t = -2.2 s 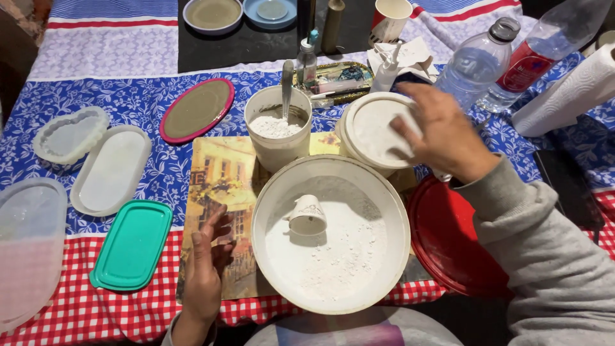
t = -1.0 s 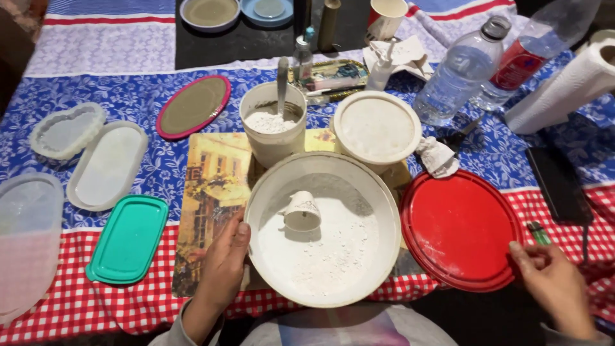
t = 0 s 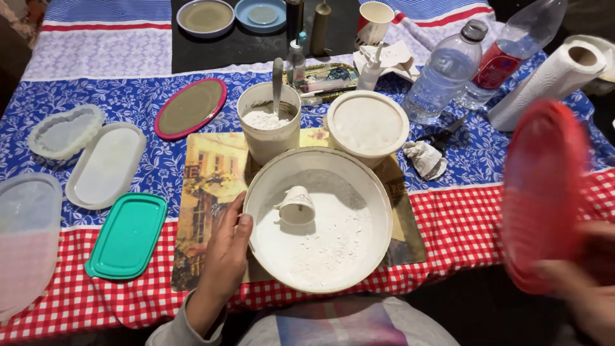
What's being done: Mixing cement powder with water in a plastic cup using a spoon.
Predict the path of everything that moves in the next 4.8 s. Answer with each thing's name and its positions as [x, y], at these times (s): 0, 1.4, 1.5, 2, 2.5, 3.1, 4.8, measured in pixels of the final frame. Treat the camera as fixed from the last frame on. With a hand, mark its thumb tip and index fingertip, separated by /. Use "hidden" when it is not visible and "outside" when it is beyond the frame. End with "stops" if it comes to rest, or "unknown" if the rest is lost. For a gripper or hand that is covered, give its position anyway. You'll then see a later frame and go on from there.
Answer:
large white plastic tub: [317, 220] [313, 234] [301, 237] [107, 105] [99, 50] [128, 24] [128, 24]
round red lid: [544, 195] [313, 226] [300, 231] [76, 59] [69, 20] outside outside
left hand: [247, 216]/[244, 194] [258, 232]/[254, 221] [241, 242]/[240, 230] outside/[23, 103] [49, 49]/[50, 56] [178, 40]/[169, 40] unknown
right hand: [533, 275]/[542, 245] [353, 298]/[345, 256] [378, 269]/[371, 230] [446, 181]/[441, 173] [416, 139]/[412, 138] [397, 119]/[392, 131] [412, 118]/[382, 141]

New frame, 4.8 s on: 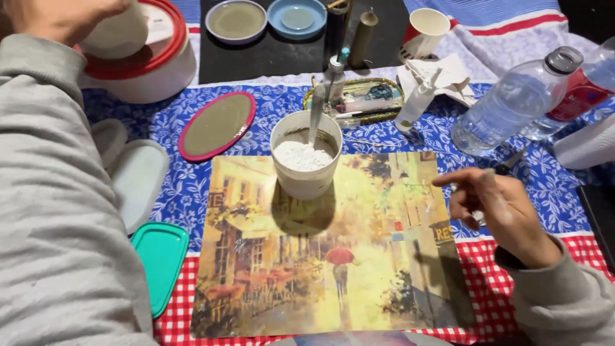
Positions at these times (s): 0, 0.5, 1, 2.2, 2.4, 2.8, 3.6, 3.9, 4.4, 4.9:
white plastic mixing cup: [307, 152] [307, 152] [307, 152] [307, 152] [307, 152] [304, 140] [350, 216] [369, 253] [367, 260] [364, 251]
metal spoon: [315, 116] [315, 116] [315, 116] [315, 116] [315, 116] [315, 116] [366, 180] [393, 221] [394, 244] [385, 277]
right hand: [486, 170]/[440, 185] [534, 191]/[477, 203] [521, 202]/[471, 212] [525, 206]/[483, 214] [495, 196]/[459, 202] [329, 177]/[334, 117] [368, 260]/[372, 180] [391, 298]/[401, 220] [392, 253]/[387, 229] [395, 277]/[396, 261]

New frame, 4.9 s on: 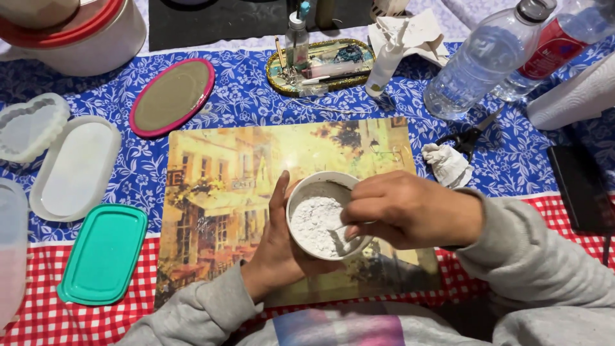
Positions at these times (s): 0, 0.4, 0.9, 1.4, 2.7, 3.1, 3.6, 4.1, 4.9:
metal spoon: [341, 234] [336, 210] [332, 208] [337, 217] [351, 181] [351, 206] [332, 203] [330, 200] [369, 183]
left hand: [342, 276]/[292, 175] [323, 264]/[278, 163] [323, 264]/[282, 160] [325, 264]/[285, 161] [328, 264]/[289, 163] [325, 265]/[294, 162] [326, 262]/[293, 162] [330, 262]/[307, 166] [329, 264]/[293, 163]
right hand: [353, 235]/[355, 219] [370, 233]/[361, 212] [366, 231]/[360, 214] [359, 218]/[358, 210] [357, 165]/[359, 174] [382, 186]/[383, 189] [354, 206]/[360, 199] [351, 219]/[354, 205] [384, 153]/[382, 171]

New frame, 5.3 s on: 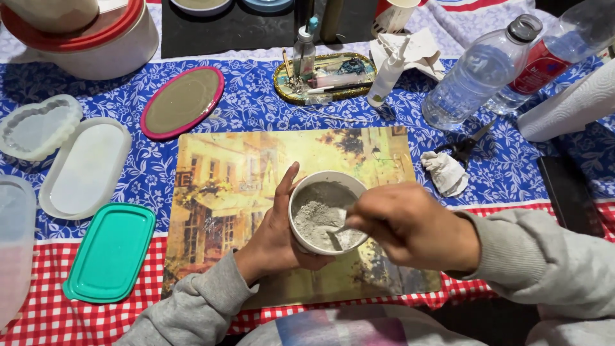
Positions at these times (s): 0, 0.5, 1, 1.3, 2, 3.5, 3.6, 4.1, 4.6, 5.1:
metal spoon: [338, 232] [339, 214] [344, 204] [359, 202] [351, 198] [329, 195] [324, 211] [323, 207] [333, 206] [334, 187]
left hand: [331, 262]/[301, 169] [286, 180]/[327, 178] [332, 262]/[292, 166] [332, 264]/[293, 167] [329, 264]/[294, 166] [331, 264]/[300, 168] [329, 258]/[309, 169] [312, 228]/[310, 167] [322, 250]/[309, 170] [331, 266]/[295, 167]
right hand: [354, 219]/[360, 217] [369, 232]/[360, 215] [344, 201]/[360, 196] [356, 176]/[365, 189] [371, 184]/[368, 185] [346, 195]/[356, 195] [342, 217]/[349, 210] [348, 223]/[354, 215] [362, 222]/[349, 209] [340, 177]/[342, 176]

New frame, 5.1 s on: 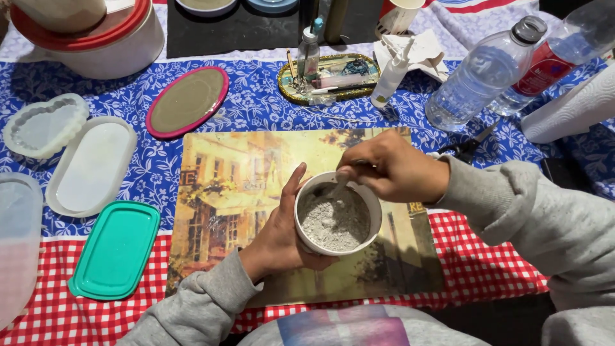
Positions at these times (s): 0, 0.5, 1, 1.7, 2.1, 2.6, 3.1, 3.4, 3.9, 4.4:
metal spoon: [339, 187] [369, 210] [353, 209] [345, 195] [361, 182] [345, 191] [349, 183] [370, 174] [350, 223] [347, 208]
right hand: [345, 177]/[347, 176] [384, 197]/[385, 192] [367, 200]/[372, 196] [351, 179]/[355, 183] [371, 162]/[369, 174] [362, 181]/[362, 180] [351, 164]/[351, 170] [383, 145]/[379, 153] [358, 217]/[364, 213] [354, 190]/[357, 193]

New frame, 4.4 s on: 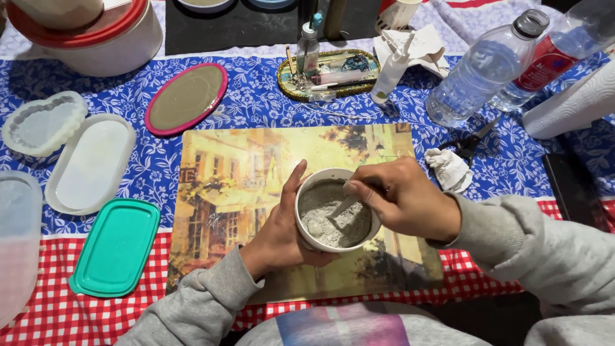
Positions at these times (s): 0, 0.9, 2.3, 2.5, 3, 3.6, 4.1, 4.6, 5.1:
white plastic mixing cup: [337, 210] [336, 210] [323, 209] [323, 209] [318, 206] [325, 209] stops
metal spoon: [346, 205] [343, 241] [358, 188] [356, 186] [351, 193] [354, 201] [363, 193] [352, 196] [362, 189]
left hand: [335, 263]/[303, 167] [336, 263]/[304, 165] [336, 233]/[281, 191] [336, 234]/[283, 191] [337, 228]/[280, 191] [338, 234]/[287, 192] [338, 239]/[286, 191] stops
right hand: [353, 186]/[357, 189] [369, 250]/[372, 240] [376, 169]/[373, 181] [369, 166]/[366, 178] [361, 166]/[356, 187] [363, 183]/[357, 198] [396, 172]/[386, 185] [378, 185]/[370, 189] [380, 166]/[368, 182]

